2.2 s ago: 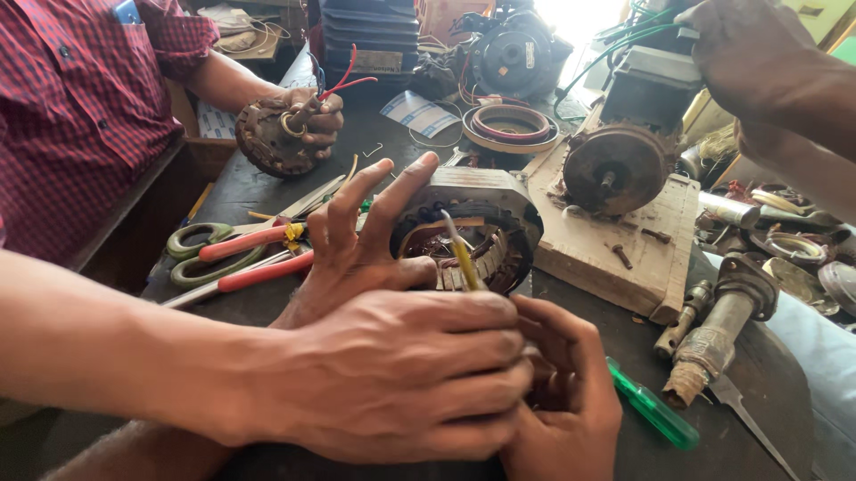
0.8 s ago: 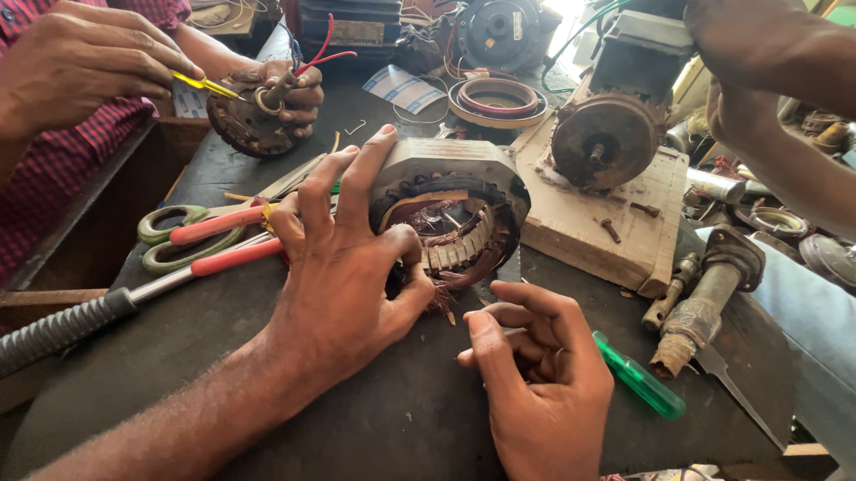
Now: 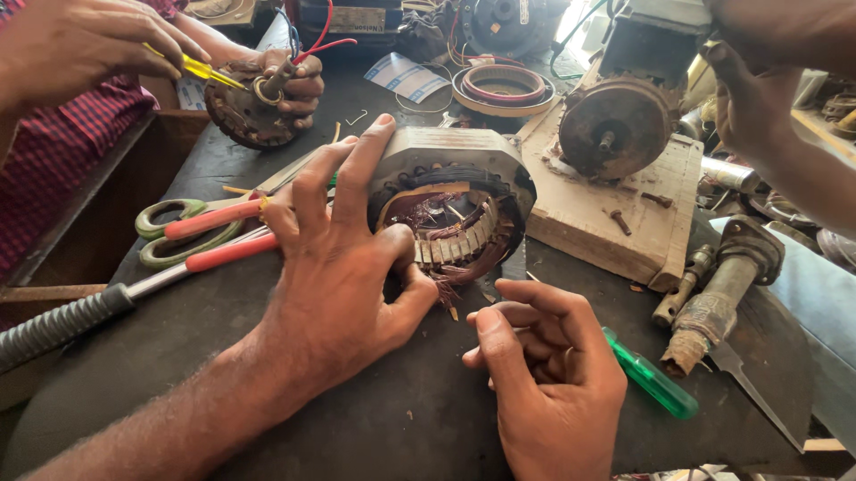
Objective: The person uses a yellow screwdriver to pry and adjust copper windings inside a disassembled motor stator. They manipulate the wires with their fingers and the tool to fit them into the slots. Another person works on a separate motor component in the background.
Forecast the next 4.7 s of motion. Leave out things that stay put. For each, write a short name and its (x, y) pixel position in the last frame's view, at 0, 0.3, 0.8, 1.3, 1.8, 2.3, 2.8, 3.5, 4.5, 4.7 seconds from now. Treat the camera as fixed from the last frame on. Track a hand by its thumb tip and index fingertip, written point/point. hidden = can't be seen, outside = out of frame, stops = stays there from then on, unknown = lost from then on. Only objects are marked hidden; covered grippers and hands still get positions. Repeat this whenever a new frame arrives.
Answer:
left hand: (418, 284)/(392, 261) (418, 258)/(402, 240) (415, 241)/(399, 226) (418, 237)/(409, 220) (415, 246)/(414, 223) (416, 250)/(415, 223) (384, 238)/(383, 218) (207, 117)/(219, 105) (412, 261)/(416, 191) (427, 262)/(399, 117)
right hand: (490, 317)/(507, 290) (494, 318)/(511, 291) (497, 321)/(511, 294) (438, 304)/(426, 249) (436, 308)/(417, 248) (431, 305)/(415, 248) (524, 296)/(524, 267) (523, 306)/(524, 280) (527, 311)/(524, 287) (526, 315)/(524, 287)

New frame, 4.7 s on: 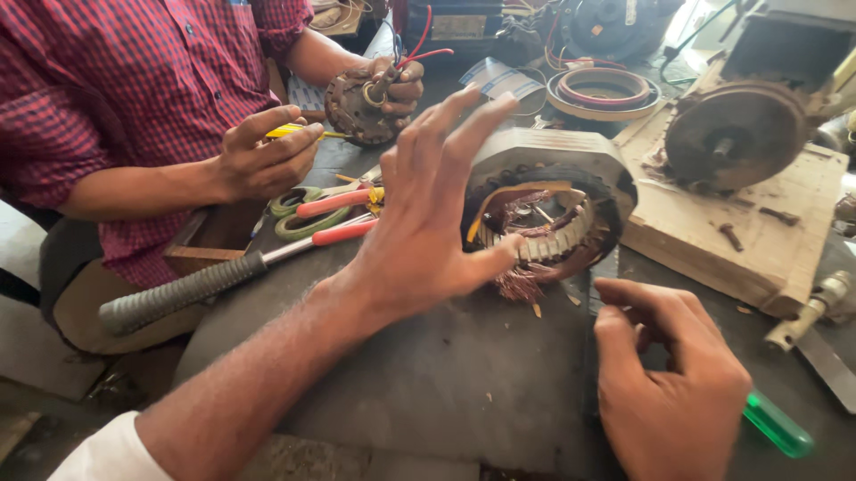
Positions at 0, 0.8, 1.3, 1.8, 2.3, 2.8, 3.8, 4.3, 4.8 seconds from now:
left hand: (515, 248)/(503, 107) (522, 204)/(522, 130) (539, 219)/(522, 126) (487, 267)/(489, 251) (477, 282)/(476, 259) (481, 270)/(478, 250) (482, 283)/(468, 265) (480, 281)/(487, 256) (472, 284)/(487, 254)
right hand: (613, 310)/(613, 281) (641, 317)/(635, 295) (647, 314)/(642, 289) (628, 304)/(630, 284) (625, 301)/(627, 282) (627, 300)/(627, 283) (627, 300)/(626, 287) stops

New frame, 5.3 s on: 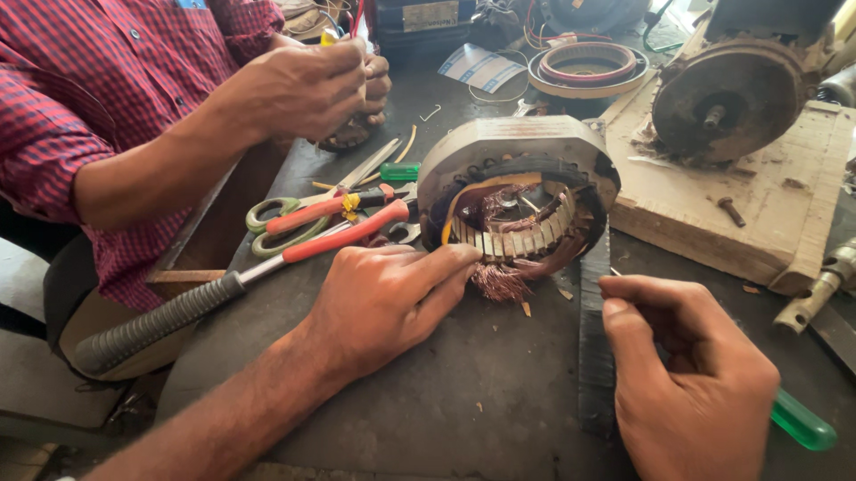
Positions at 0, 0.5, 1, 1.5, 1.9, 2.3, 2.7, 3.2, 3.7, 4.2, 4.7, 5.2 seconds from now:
left hand: (462, 282)/(466, 258) (448, 270)/(488, 239) (490, 264)/(485, 248) (496, 255)/(498, 231) (490, 280)/(463, 267) (497, 280)/(474, 268) (492, 264)/(475, 253) (472, 257)/(469, 229) (470, 262)/(458, 241) (467, 273)/(459, 257) (481, 271)/(486, 230) (491, 264)/(495, 220)
right hand: (618, 302)/(615, 284) (623, 302)/(619, 285) (630, 307)/(620, 288) (638, 305)/(628, 286) (635, 305)/(626, 289) (633, 308)/(625, 292) (626, 303)/(623, 284) (581, 333)/(584, 283) stops

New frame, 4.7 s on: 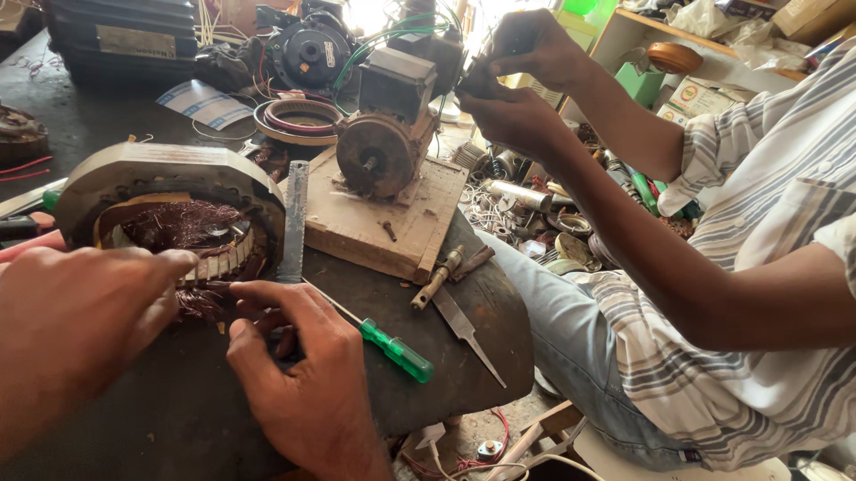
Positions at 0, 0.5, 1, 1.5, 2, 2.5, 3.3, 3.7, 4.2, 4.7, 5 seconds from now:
left hand: (179, 299)/(190, 259) (182, 288)/(193, 247) (173, 295)/(217, 213) (200, 286)/(219, 260) (191, 265)/(210, 249) (209, 276)/(221, 259) (176, 289)/(162, 289) (165, 273)/(168, 248) (165, 239)/(172, 235) (195, 247)/(192, 229) (203, 244)/(194, 231)
right hand: (236, 326)/(238, 287) (240, 326)/(242, 288) (240, 328)/(242, 292) (246, 321)/(251, 294) (257, 324)/(255, 297) (263, 321)/(264, 297) (260, 326)/(256, 303) stops

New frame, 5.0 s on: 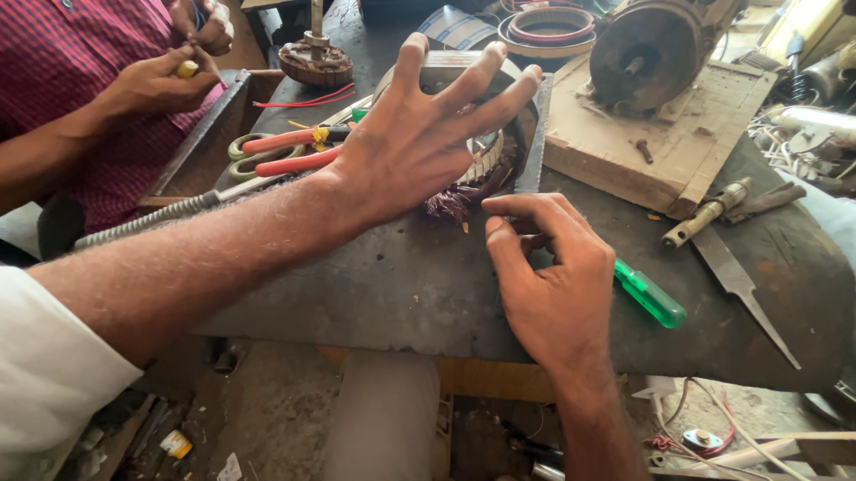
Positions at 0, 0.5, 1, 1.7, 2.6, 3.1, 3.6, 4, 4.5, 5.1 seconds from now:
left hand: (447, 148)/(440, 136) (405, 214)/(400, 186) (398, 205)/(412, 188) (418, 182)/(420, 160) (418, 186)/(410, 175) (441, 188)/(422, 188) (453, 152)/(438, 163) (451, 146)/(441, 131) (430, 166)/(446, 152) (425, 164)/(425, 149)

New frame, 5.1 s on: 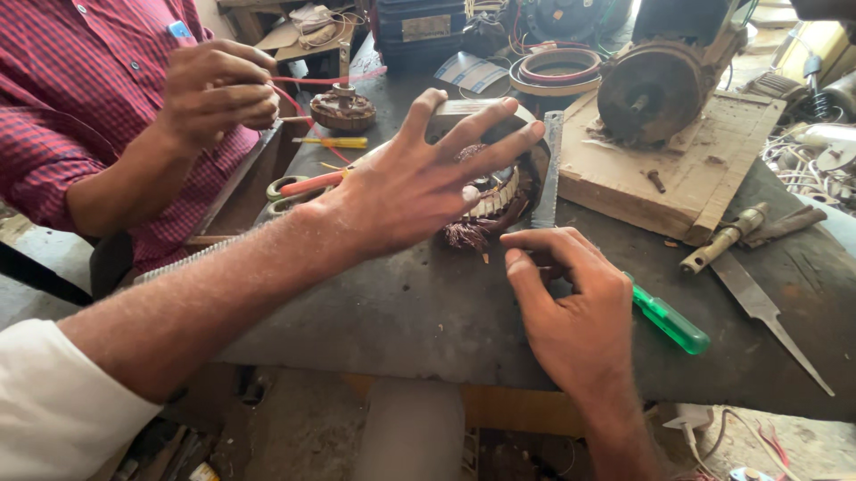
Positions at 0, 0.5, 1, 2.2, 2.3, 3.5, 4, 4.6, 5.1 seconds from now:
left hand: (441, 202)/(440, 189) (459, 190)/(463, 173) (464, 180)/(466, 165) (428, 232)/(438, 208) (432, 232)/(441, 214) (435, 230)/(437, 208) (430, 233)/(440, 219) (446, 211)/(452, 195) (462, 177)/(453, 159)

